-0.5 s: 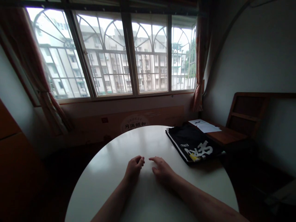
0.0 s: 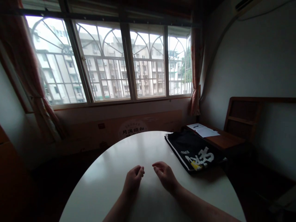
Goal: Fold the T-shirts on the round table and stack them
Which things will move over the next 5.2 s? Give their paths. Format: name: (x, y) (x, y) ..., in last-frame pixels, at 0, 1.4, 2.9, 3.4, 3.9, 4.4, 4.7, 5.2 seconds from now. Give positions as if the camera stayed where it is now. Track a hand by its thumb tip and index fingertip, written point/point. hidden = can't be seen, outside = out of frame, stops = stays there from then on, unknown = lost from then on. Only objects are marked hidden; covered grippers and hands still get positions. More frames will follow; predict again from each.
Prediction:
left hand: (144, 168)/(143, 175) (151, 170)/(150, 180) (155, 171)/(149, 186) (154, 168)/(153, 189) (157, 171)/(164, 185) (156, 170)/(162, 184) (154, 167)/(155, 188) (161, 177)/(160, 190)
right hand: (154, 167)/(152, 168) (161, 162)/(165, 173) (146, 183)/(140, 180) (150, 175)/(151, 164) (151, 175)/(147, 171) (151, 177)/(147, 171) (152, 172)/(149, 172) (153, 174)/(157, 193)

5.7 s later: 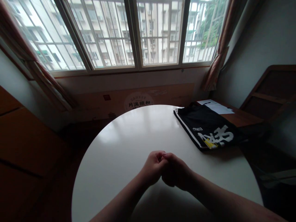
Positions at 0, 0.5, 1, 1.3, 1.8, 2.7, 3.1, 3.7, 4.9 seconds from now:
left hand: (171, 159)/(165, 166) (159, 152)/(158, 149) (153, 165)/(151, 160) (154, 161)/(154, 157) (156, 152)/(157, 149) (152, 144)/(153, 161) (150, 140)/(156, 146) (151, 141)/(154, 143) (155, 149)/(158, 151)
right hand: (164, 154)/(164, 168) (170, 141)/(167, 151) (170, 159)/(170, 152) (170, 164)/(170, 160) (170, 164)/(169, 159) (168, 148)/(171, 164) (169, 141)/(169, 156) (164, 144)/(163, 146) (156, 151)/(156, 152)

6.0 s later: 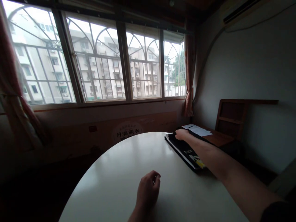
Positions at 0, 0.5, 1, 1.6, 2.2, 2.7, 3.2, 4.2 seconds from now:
black T-shirt with white and yellow print: (190, 152) (171, 92) (156, 123) (155, 190) (156, 199) (156, 195) (158, 187) (172, 201)
left hand: (157, 178)/(160, 180) (158, 171)/(152, 160) (130, 161)/(115, 153) (143, 166)/(146, 165) (142, 162)/(144, 162) (149, 163)/(148, 167) (126, 160)/(126, 161) (135, 162)/(134, 163)
right hand: (173, 135)/(176, 134) (181, 46)/(174, 47) (174, 54)/(171, 56) (151, 129)/(151, 129) (169, 155)/(166, 149) (168, 174)/(162, 171) (175, 175)/(181, 174) (173, 182)/(170, 181)

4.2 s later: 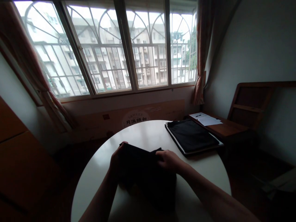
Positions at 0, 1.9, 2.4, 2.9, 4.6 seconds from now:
black T-shirt with white and yellow print: (148, 174) (117, 124) (124, 138) (135, 174) (142, 165)
right hand: (158, 162)/(157, 161) (167, 141)/(166, 138) (187, 142)/(193, 138) (172, 184)/(160, 187) (170, 165)/(163, 162)

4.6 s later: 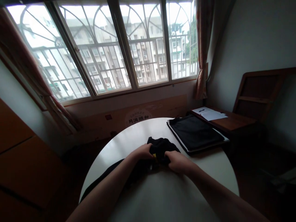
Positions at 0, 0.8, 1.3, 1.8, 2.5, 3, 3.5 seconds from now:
black T-shirt with white and yellow print: (144, 165) (148, 167) (136, 169) (124, 164) (113, 160) (108, 166) hidden
left hand: (154, 160)/(155, 148) (163, 156)/(166, 145) (144, 146)/(147, 142) unknown
right hand: (173, 164)/(165, 161) (177, 141)/(170, 138) (173, 142)/(169, 144) (170, 144)/(166, 147) (167, 146)/(164, 150) (168, 147)/(164, 150) (168, 150)/(164, 153)

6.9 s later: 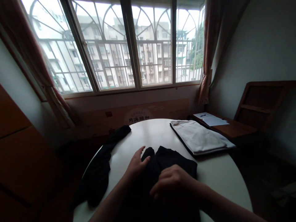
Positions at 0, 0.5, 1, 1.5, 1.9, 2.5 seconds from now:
plain black T-shirt: (162, 182) (160, 189) (160, 190) (163, 190) (163, 187) (160, 182)
left hand: (149, 156)/(146, 147) (147, 161)/(150, 158) (148, 161)/(151, 149) (157, 165)/(155, 155) (151, 179)/(154, 165) (137, 146)/(137, 145)
right hand: (156, 198)/(151, 194) (182, 163)/(178, 156) (163, 177)/(154, 169) (174, 160)/(168, 147) (177, 151)/(174, 149) (176, 160)/(171, 155)

